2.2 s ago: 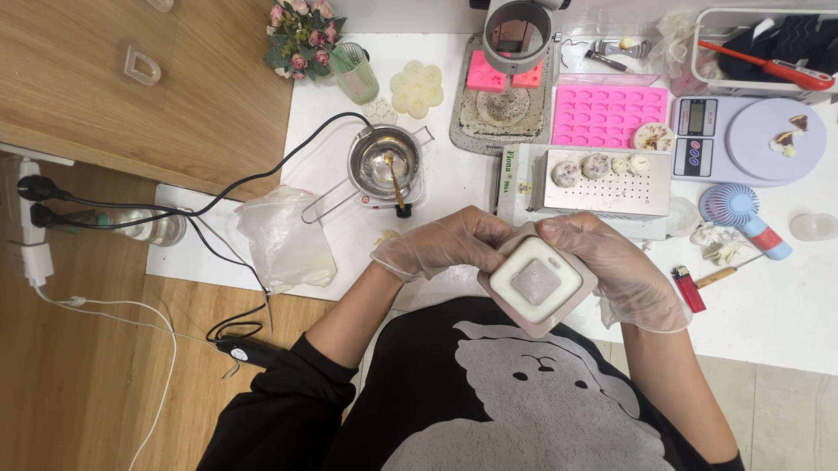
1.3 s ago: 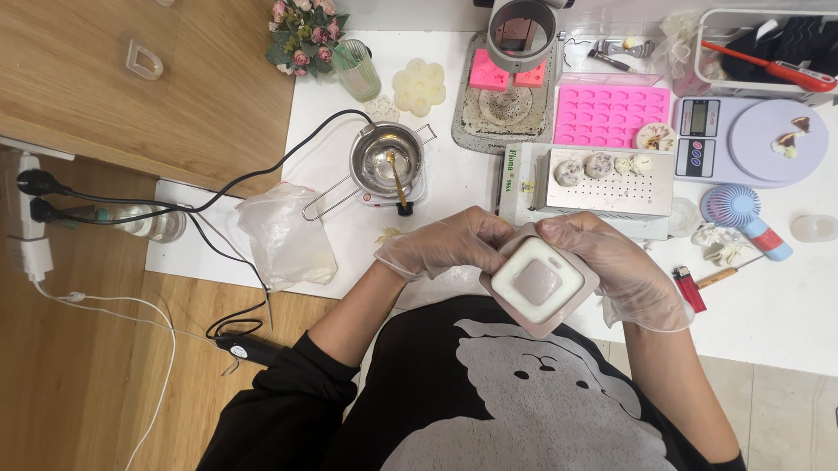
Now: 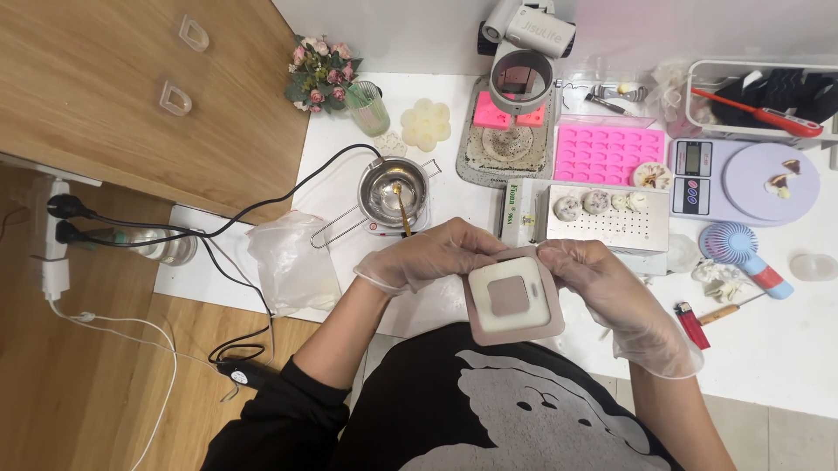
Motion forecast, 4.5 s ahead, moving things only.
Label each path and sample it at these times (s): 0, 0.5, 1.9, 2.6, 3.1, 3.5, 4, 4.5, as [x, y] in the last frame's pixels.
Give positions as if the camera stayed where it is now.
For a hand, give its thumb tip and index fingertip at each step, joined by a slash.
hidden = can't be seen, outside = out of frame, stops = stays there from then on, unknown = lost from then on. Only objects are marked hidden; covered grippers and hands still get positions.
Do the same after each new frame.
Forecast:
square dusty-pink silicone mold: [512, 296] [519, 285] [516, 278] [512, 269] [498, 273] [437, 279] [405, 290] [387, 292]
white wax piece: [537, 293] [543, 285] [544, 276] [536, 263] [521, 272] [461, 281] [426, 296] [407, 298]
left hand: [496, 268]/[511, 267] [503, 258]/[517, 255] [487, 241]/[504, 237] [506, 257]/[512, 225] [496, 263]/[498, 232] [431, 244]/[436, 238] [383, 262]/[398, 265] [362, 259]/[378, 267]
right hand: [544, 247]/[535, 282] [549, 266]/[533, 282] [558, 260]/[532, 263] [546, 242]/[521, 249] [513, 256]/[501, 249] [471, 248]/[453, 253] [447, 269]/[432, 273] [425, 268]/[412, 277]

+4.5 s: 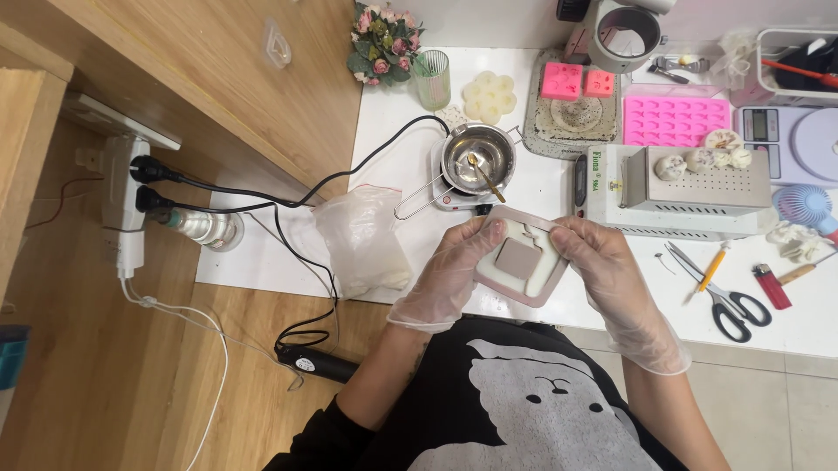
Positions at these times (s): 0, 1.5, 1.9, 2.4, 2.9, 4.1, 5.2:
square dusty-pink silicone mold: [520, 256] [614, 228] [684, 234] [708, 232] [697, 226] [695, 218] [684, 211]
white wax piece: [543, 262] [641, 236] [714, 237] [738, 235] [727, 221] [725, 217] [753, 205]
left hand: [498, 223]/[507, 233] [591, 239]/[594, 232] [675, 221]/[669, 226] [688, 223]/[675, 225] [686, 201]/[673, 201] [688, 177]/[659, 189] [672, 183]/[659, 187]
right hand: [562, 230]/[541, 242] [666, 219]/[646, 221] [743, 209]/[714, 206] [783, 204]/[748, 196] [711, 236]/[739, 211] [721, 246]/[736, 203] [732, 217]/[749, 191]

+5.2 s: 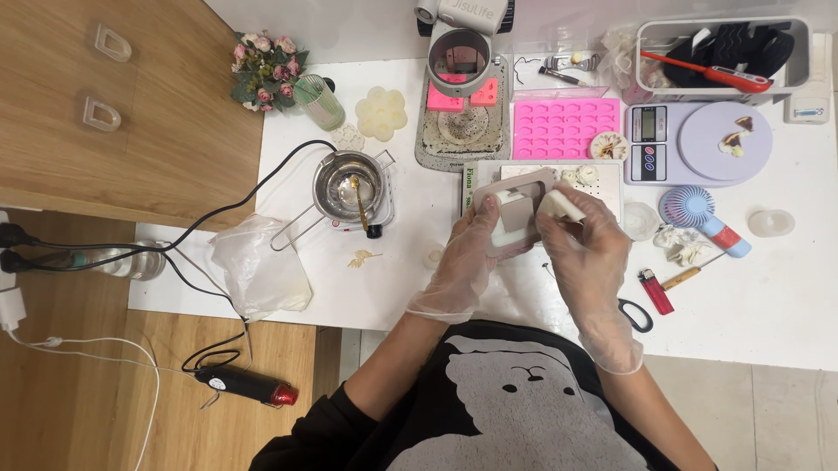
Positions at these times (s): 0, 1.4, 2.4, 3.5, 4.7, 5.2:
square dusty-pink silicone mold: [515, 213] [456, 235] [325, 284] [415, 275] [512, 252] [492, 260]
white wax piece: [562, 205] [526, 209] [362, 258] [519, 266] [531, 244] [511, 260]
left hand: [491, 189]/[501, 189] [445, 244]/[446, 223] [297, 294]/[327, 278] [399, 288]/[415, 265] [511, 239]/[507, 223] [485, 236]/[487, 239]
right hand: [544, 219]/[559, 192] [534, 208]/[516, 192] [372, 262]/[367, 255] [521, 273]/[534, 259] [524, 242]/[534, 210] [499, 255]/[497, 242]

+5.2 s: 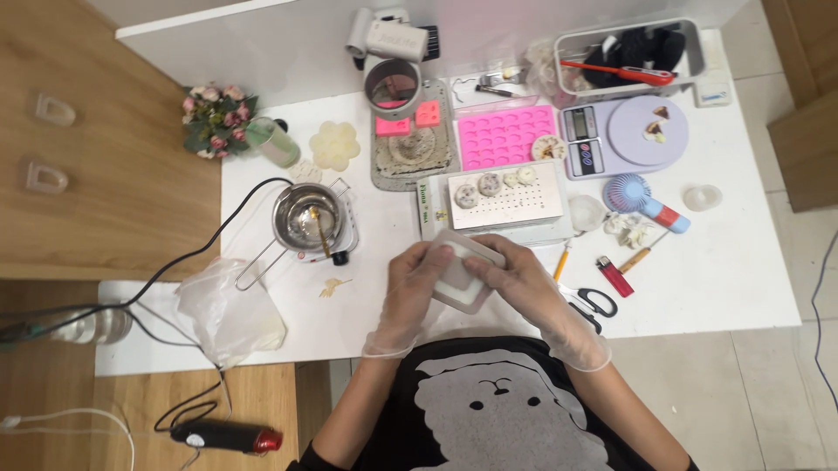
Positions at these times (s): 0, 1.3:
square dusty-pink silicone mold: [461, 271] [506, 297]
white wax piece: [479, 268] [527, 292]
left hand: [451, 248]/[454, 251] [504, 323]/[507, 297]
right hand: [466, 265]/[465, 252] [520, 270]/[509, 280]

